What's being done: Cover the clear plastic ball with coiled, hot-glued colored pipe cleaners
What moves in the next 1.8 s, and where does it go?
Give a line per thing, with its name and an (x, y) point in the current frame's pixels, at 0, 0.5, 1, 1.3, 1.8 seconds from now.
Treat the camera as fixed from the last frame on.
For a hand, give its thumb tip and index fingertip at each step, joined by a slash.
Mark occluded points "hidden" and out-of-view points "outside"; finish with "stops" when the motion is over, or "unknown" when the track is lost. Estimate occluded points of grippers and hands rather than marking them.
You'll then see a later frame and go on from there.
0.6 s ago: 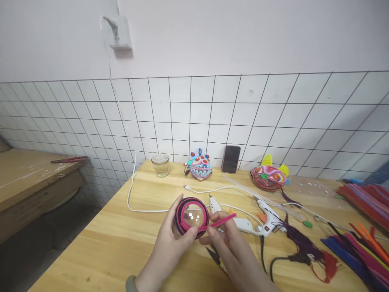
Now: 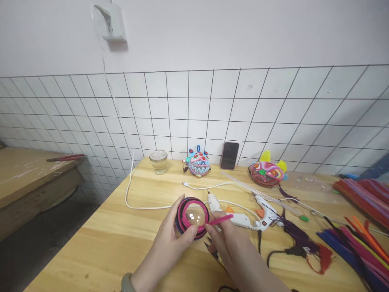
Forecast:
clear plastic ball wrapped with pipe cleaners: (193, 217) (189, 216) (165, 201) (162, 201) (168, 202)
left hand: (195, 221)/(185, 195) (191, 214)/(184, 195) (152, 193)/(171, 188) (148, 194)/(170, 190) (152, 196)/(168, 191)
right hand: (207, 224)/(205, 225) (203, 230)/(201, 225) (241, 218)/(227, 212) (236, 219)/(223, 205) (238, 216)/(226, 210)

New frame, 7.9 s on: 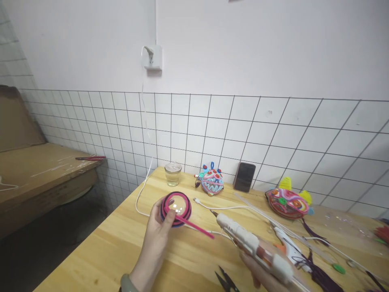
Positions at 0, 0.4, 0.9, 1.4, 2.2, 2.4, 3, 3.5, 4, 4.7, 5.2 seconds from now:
clear plastic ball wrapped with pipe cleaners: (176, 209) (173, 208) (182, 215) (191, 222) (209, 240) (211, 242) (213, 243) (212, 245) (213, 244) (213, 247) (217, 251)
white hot glue gun with long glue stick: hidden (230, 233) (234, 227) (234, 223) stops
left hand: (173, 205)/(169, 198) (168, 201)/(169, 201) (177, 208)/(176, 204) (187, 216)/(184, 209) (211, 242)/(203, 220) (214, 246)/(207, 221) (221, 257)/(210, 220) (219, 257)/(205, 220) (224, 268)/(205, 218) (220, 268)/(206, 219) (228, 281)/(208, 217)

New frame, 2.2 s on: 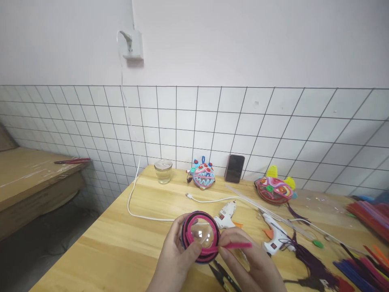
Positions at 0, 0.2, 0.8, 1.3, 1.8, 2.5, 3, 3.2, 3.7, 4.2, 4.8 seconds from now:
clear plastic ball wrapped with pipe cleaners: (200, 237) (202, 238) (204, 239) (203, 241) (204, 240) (204, 243) (208, 246) (211, 244) (226, 229) stops
left hand: (201, 238)/(194, 216) (204, 243)/(198, 217) (211, 253)/(201, 216) (210, 252)/(196, 216) (214, 265)/(196, 214) (211, 265)/(198, 214) (219, 276)/(199, 212) (198, 246)/(193, 211) (184, 218)/(184, 219) (187, 225)/(184, 224) (189, 225)/(182, 231)
right hand: (221, 250)/(220, 250) (221, 249)/(220, 249) (222, 249)/(220, 251) (219, 249)/(219, 250) (218, 248)/(218, 250) (215, 247)/(219, 253) (221, 238)/(219, 221) (223, 231)/(213, 223) (235, 218)/(216, 221) stops

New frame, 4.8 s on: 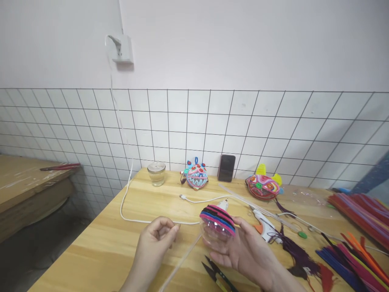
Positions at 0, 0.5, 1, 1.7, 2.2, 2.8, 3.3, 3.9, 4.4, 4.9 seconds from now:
clear plastic ball wrapped with pipe cleaners: (218, 226) (218, 227) (209, 235) (202, 234) (197, 234) (194, 235) (193, 236) (190, 233) (193, 240) (194, 240)
left hand: (180, 225)/(174, 231) (181, 223)/(177, 230) (192, 241)/(181, 209) (204, 254)/(183, 212) (198, 246)/(181, 212) (196, 241)/(178, 210) (191, 241)/(176, 210) (189, 240)/(173, 210) (191, 243)/(180, 213) (196, 246)/(188, 217)
right hand: (227, 217)/(208, 218) (225, 217)/(208, 219) (217, 223)/(210, 214) (209, 246)/(218, 219) (203, 249)/(209, 221) (203, 247)/(204, 222) (207, 247)/(204, 224) (208, 253)/(204, 256) (213, 252)/(209, 248) (212, 252)/(209, 245)

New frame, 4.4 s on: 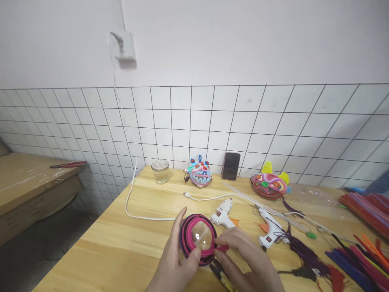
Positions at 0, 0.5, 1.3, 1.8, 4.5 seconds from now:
clear plastic ball wrapped with pipe cleaners: (198, 238) (199, 238) (193, 229) (191, 226) (173, 215)
white hot glue gun with long glue stick: (223, 215) (223, 215) (225, 217) (234, 206) hidden
left hand: (196, 241)/(184, 211) (200, 244)/(192, 215) (199, 247)/(184, 207) (199, 247)/(181, 204) (183, 233)/(160, 199)
right hand: (219, 251)/(214, 247) (218, 251)/(214, 244) (238, 232)/(235, 217) (246, 222)/(242, 205) unknown

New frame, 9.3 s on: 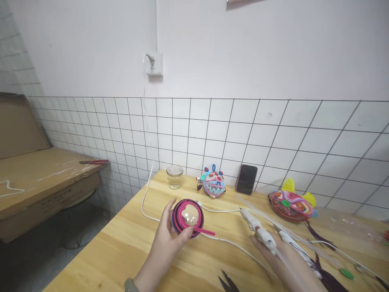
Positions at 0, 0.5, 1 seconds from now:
clear plastic ball wrapped with pipe cleaners: (188, 218) (196, 225) (210, 239)
white hot glue gun with long glue stick: (259, 230) (241, 239) (242, 237)
left hand: (190, 222)/(176, 199) (200, 235)/(184, 203) (212, 251)/(199, 217)
right hand: (257, 241)/(256, 244) (250, 250)/(250, 240) (239, 266)/(239, 274)

